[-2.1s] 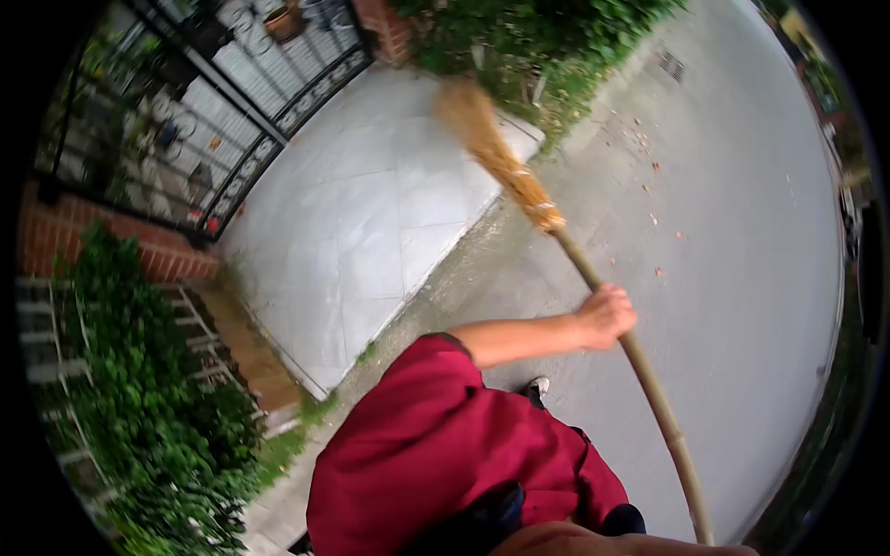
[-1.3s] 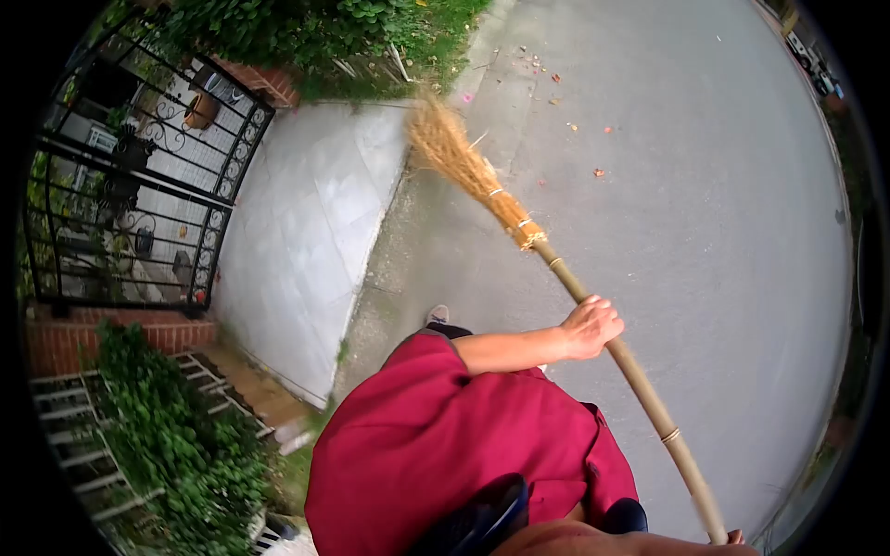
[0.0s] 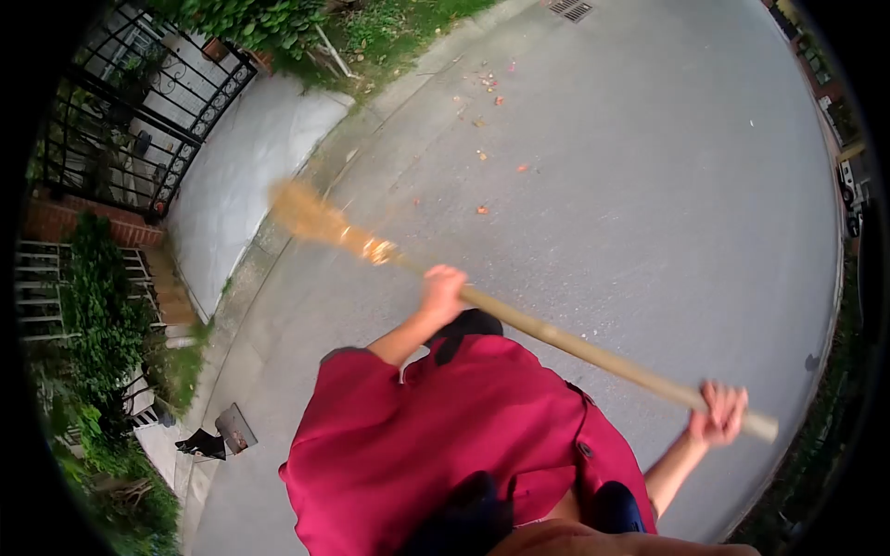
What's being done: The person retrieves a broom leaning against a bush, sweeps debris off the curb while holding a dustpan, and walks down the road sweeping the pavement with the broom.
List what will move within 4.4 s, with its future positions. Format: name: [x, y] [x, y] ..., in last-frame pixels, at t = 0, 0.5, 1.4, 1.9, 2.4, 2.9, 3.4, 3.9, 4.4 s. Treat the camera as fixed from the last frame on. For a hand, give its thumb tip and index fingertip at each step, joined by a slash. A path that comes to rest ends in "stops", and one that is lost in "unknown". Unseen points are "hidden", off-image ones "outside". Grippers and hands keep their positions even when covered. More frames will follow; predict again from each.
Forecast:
straw broom with bamboo handle: [487, 302] [612, 198] [734, 195] [764, 157] [778, 117] [793, 145] [785, 123] [727, 85] [710, 25]
left hand: [462, 287]/[460, 286] [540, 215]/[541, 213] [685, 222]/[684, 217] [743, 171]/[745, 165] [769, 119]/[770, 116] [784, 149]/[785, 146] [774, 123]/[775, 121] [692, 124]/[688, 121] [691, 37]/[691, 37]
right hand: [739, 406]/[733, 415] [777, 210]/[776, 220] [815, 162]/[814, 166] [847, 168]/[846, 174] unknown

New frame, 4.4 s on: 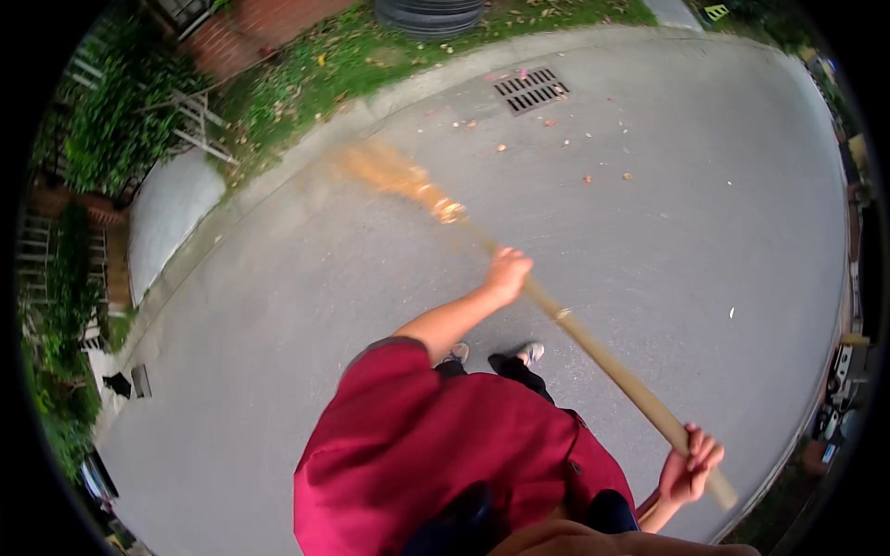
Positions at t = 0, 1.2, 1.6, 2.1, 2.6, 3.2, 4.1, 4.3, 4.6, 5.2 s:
straw broom with bamboo handle: [537, 293] [774, 231] [771, 355] [772, 342] [773, 332] [776, 219] [810, 220] [810, 189] [804, 200] [816, 189]
left hand: [521, 272]/[522, 272] [750, 228]/[748, 219] [762, 362]/[763, 351] unknown

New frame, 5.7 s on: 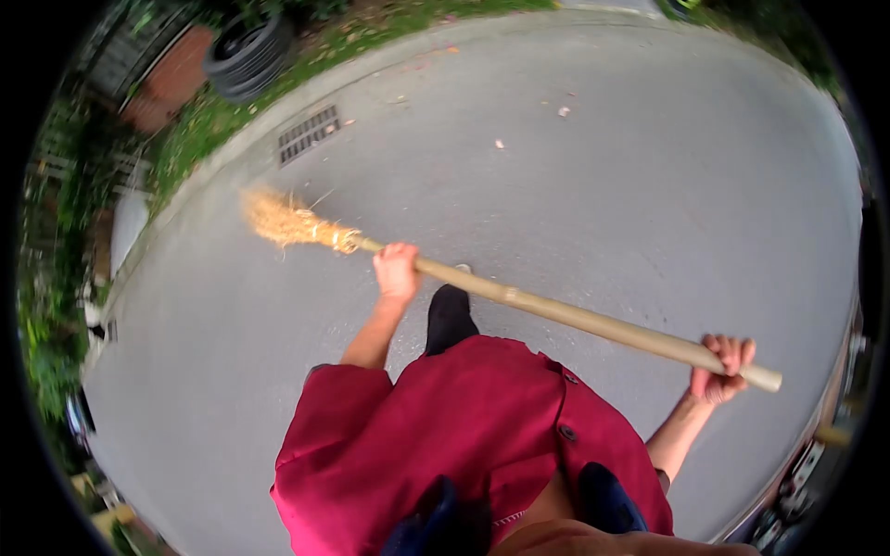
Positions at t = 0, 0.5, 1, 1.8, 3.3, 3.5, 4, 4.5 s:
straw broom with bamboo handle: [480, 286] [414, 169] [614, 87] [457, 19] [745, 142] [779, 147] [767, 169] [792, 194]
left hand: [420, 266]/[421, 260] [411, 198]/[411, 193] [605, 105]/[608, 103] [428, 62]/[428, 61] [755, 170]/[756, 168] [768, 157]/[769, 155] [731, 181]/[730, 177] [776, 205]/[778, 202]
right hand: [742, 393]/[740, 371] [634, 159]/[639, 173] [802, 307]/[791, 327] outside unknown

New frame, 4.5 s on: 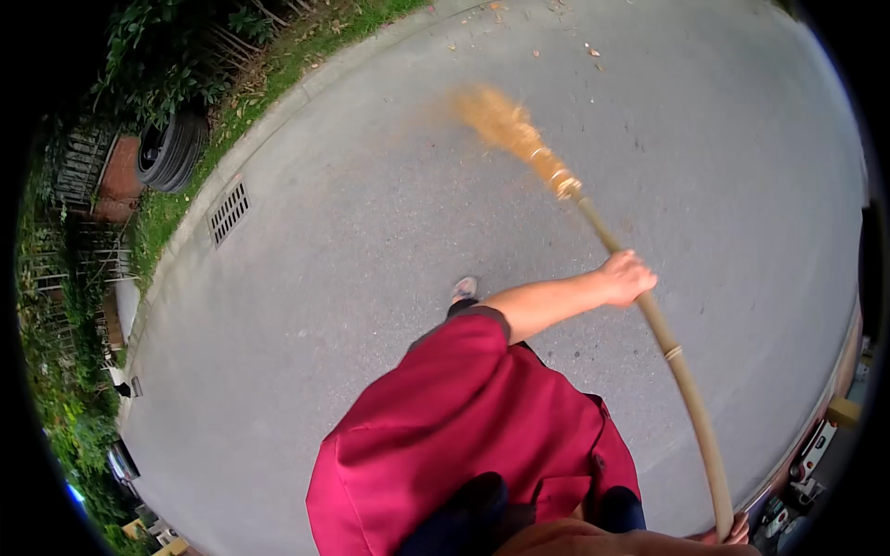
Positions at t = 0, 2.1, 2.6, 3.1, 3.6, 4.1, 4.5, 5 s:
straw broom with bamboo handle: [642, 299] [329, 30] [385, 59] [459, 96] [464, 115] [619, 72] [664, 62] [689, 47]
left hand: [631, 294]/[635, 291] [382, 42]/[378, 39] [421, 91]/[416, 84] [466, 122]/[477, 109] [471, 126]/[476, 128] [612, 93]/[614, 92] [649, 73]/[651, 71] [634, 74]/[633, 72]
right hand: outside [126, 128]/[144, 130] [240, 116]/[247, 163] [66, 223]/[76, 229] [214, 309]/[216, 290] [736, 270]/[711, 244] [831, 225]/[822, 234] [782, 54]/[782, 60]

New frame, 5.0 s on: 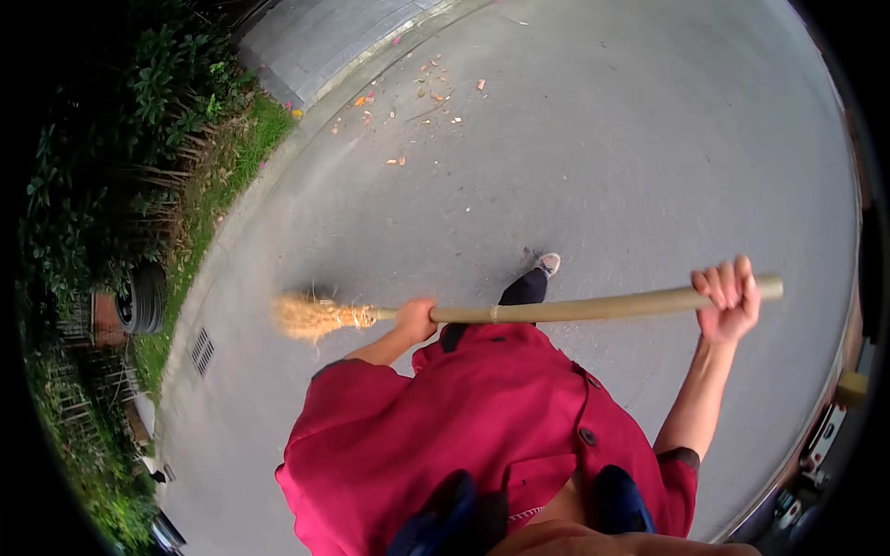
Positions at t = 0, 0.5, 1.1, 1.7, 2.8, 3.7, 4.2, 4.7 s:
straw broom with bamboo handle: [487, 314] [689, 148] [719, 197] [766, 159] [563, 43] [601, 3] outside outside
left hand: [438, 318]/[435, 314] [671, 162]/[672, 157] [698, 206]/[699, 199] [739, 164]/[743, 160] [538, 79]/[539, 76] [582, 20]/[582, 16] [512, 4]/[513, 3] [546, 4]/outside

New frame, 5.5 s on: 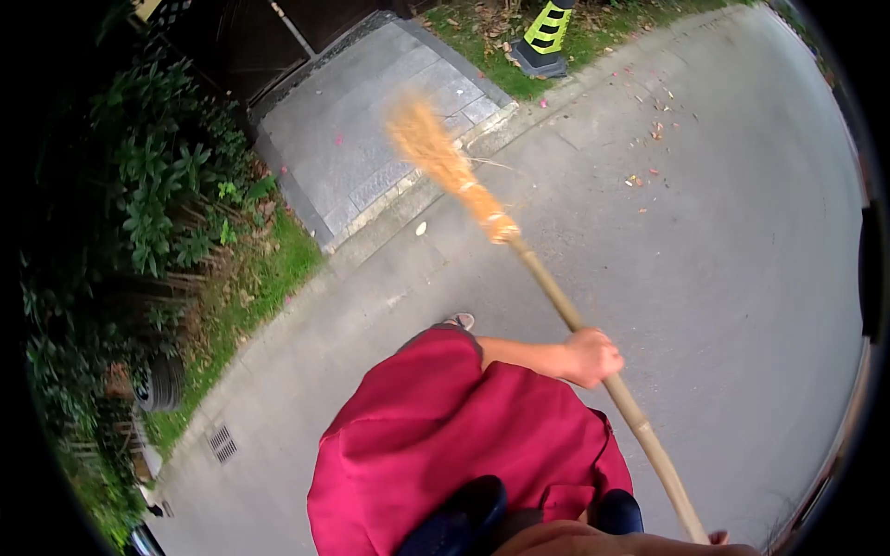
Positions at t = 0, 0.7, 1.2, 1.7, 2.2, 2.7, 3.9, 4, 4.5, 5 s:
straw broom with bamboo handle: [566, 310] [418, 253] [480, 256] [385, 142] [569, 223] [659, 323] [792, 221] [800, 248] [786, 241] [832, 197]
left hand: [601, 373]/[604, 368] [428, 250]/[428, 247] [489, 290]/[491, 288] [371, 140]/[372, 140] [565, 234]/[571, 232] [635, 329]/[632, 321] [803, 238]/[804, 236] [796, 255]/[798, 251] [746, 266]/[746, 261] [814, 197]/[815, 195]
right hand: outside [551, 457]/[552, 458] outside [467, 166]/[465, 174] [661, 473]/[639, 474] [818, 427]/[804, 435] unknown

